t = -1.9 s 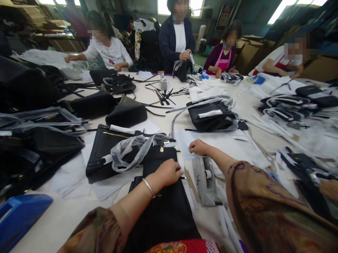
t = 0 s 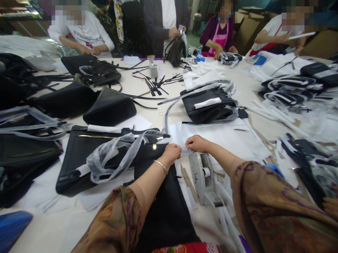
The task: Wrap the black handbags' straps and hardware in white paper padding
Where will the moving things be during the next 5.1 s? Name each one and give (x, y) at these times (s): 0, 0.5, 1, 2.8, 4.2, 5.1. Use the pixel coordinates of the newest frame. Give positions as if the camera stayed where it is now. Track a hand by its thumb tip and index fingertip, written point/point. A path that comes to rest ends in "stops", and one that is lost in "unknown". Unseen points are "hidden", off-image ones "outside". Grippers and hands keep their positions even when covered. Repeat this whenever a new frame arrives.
white padding paper sheet: (184, 138) (181, 139) (178, 139) (153, 215) (156, 201) (156, 200)
left hand: (182, 148)/(182, 150) (172, 152)/(171, 153) (173, 149)/(171, 150) (117, 237)/(120, 241) (160, 192)/(161, 181) (158, 208)/(157, 182)
right hand: (189, 148)/(187, 149) (191, 141)/(190, 143) (188, 142)/(185, 142) (188, 133)/(190, 120) (135, 220)/(132, 191) (151, 203)/(155, 181)

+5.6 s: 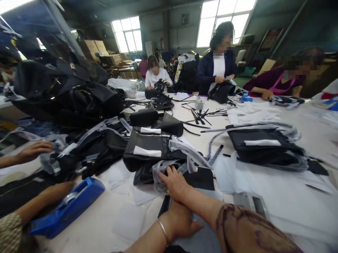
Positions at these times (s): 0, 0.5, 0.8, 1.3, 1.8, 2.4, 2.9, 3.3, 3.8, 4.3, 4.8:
black flap handbag with gold clasp: (193, 221) (193, 221) (193, 221) (197, 227) (197, 232) (197, 239) (199, 234) stops
black handbag with gold zipper and wrapped straps: (154, 173) (157, 152) (161, 154) stops
black handbag with two white-wrapped handles: (149, 148) (149, 135) stops
folded white paper strip: hidden hidden hidden hidden hidden hidden outside outside (218, 198) (190, 189) (195, 194)
right hand: (167, 191)/(157, 173) (169, 153)/(166, 144) (187, 176)/(178, 164) (194, 163)/(197, 163) (197, 177)/(199, 178) (203, 183)/(203, 182) outside outside (245, 219)/(234, 209) (202, 198)/(199, 196) (200, 192)/(199, 193)

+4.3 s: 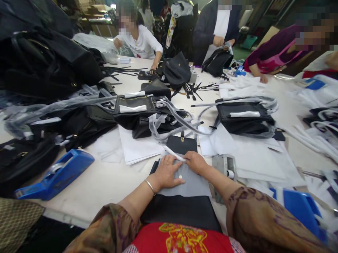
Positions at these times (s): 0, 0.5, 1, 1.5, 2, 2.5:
black flap handbag with gold clasp: (181, 186) (181, 186) (181, 185) (179, 189) (177, 196) (179, 199)
white padding paper sheet: (186, 179) (186, 179) (186, 179) (186, 179) (179, 184) (174, 187)
left hand: (185, 184)/(183, 163) (185, 182)/(181, 160) (185, 182)/(180, 160) (184, 182)/(180, 160) (165, 176)/(160, 163) (163, 183)/(156, 173)
right hand: (186, 161)/(183, 160) (185, 156)/(184, 158) (181, 137)/(185, 133) (179, 155)/(183, 158) (182, 169)/(182, 172) (180, 184)/(179, 186)

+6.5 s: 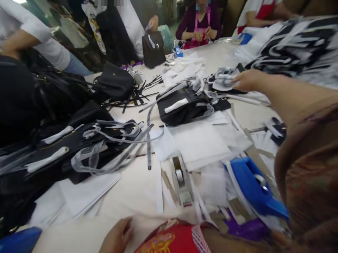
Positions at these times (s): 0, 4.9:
right hand: (230, 88)/(239, 89) (226, 181)/(225, 183)

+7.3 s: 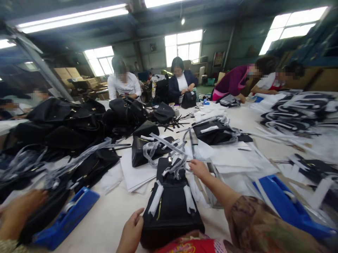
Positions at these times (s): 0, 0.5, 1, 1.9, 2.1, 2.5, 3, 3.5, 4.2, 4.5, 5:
black handbag with two white-wrapped handles: (172, 204) (173, 199) (173, 199) (167, 210) (167, 212) (173, 211) (176, 210) (177, 208) (177, 212) (178, 211) (175, 209)
white padding paper sheet: hidden (228, 153) (228, 156) (168, 187) (169, 187) (173, 190) (174, 194) (177, 192) (175, 191) (175, 191) (172, 189)
right hand: (189, 164)/(187, 164) (229, 164)/(227, 153) (240, 150)/(239, 150) (166, 197)/(163, 195) (163, 203)/(163, 203) (164, 213)/(165, 215) (195, 192)/(193, 192) (192, 195)/(193, 198) (194, 198)/(193, 198) (194, 205)/(193, 201) (191, 191)/(190, 187)

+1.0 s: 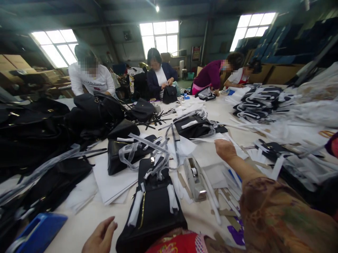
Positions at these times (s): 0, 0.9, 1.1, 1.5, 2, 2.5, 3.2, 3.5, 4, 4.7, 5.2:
black handbag with two white-wrapped handles: (153, 209) (148, 221) (149, 222) (156, 218) (159, 216) (161, 213) (160, 219) (161, 218) (157, 216) (160, 213) (160, 213)
white padding paper sheet: (207, 151) (146, 197) (148, 196) (154, 197) (155, 201) (158, 198) (156, 197) (156, 197) (153, 196) (154, 199) (155, 200)
left hand: (116, 221)/(115, 218) (114, 224)/(120, 218) (108, 232)/(117, 221) (126, 228)/(130, 222) (146, 208)/(147, 200) (164, 211)/(164, 196) (165, 225)/(169, 211) (165, 209)/(165, 213) (157, 221)/(161, 216) (134, 201)/(133, 204) (135, 205)/(133, 212)
right hand: (217, 143)/(216, 143) (143, 211)/(140, 208) (142, 216)/(141, 216) (145, 225)/(146, 227) (178, 194)/(176, 193) (174, 198)/(175, 201) (175, 203)/(175, 202) (175, 211)/(175, 206) (173, 195)/(172, 190) (170, 188)/(167, 181) (171, 188)/(168, 184)

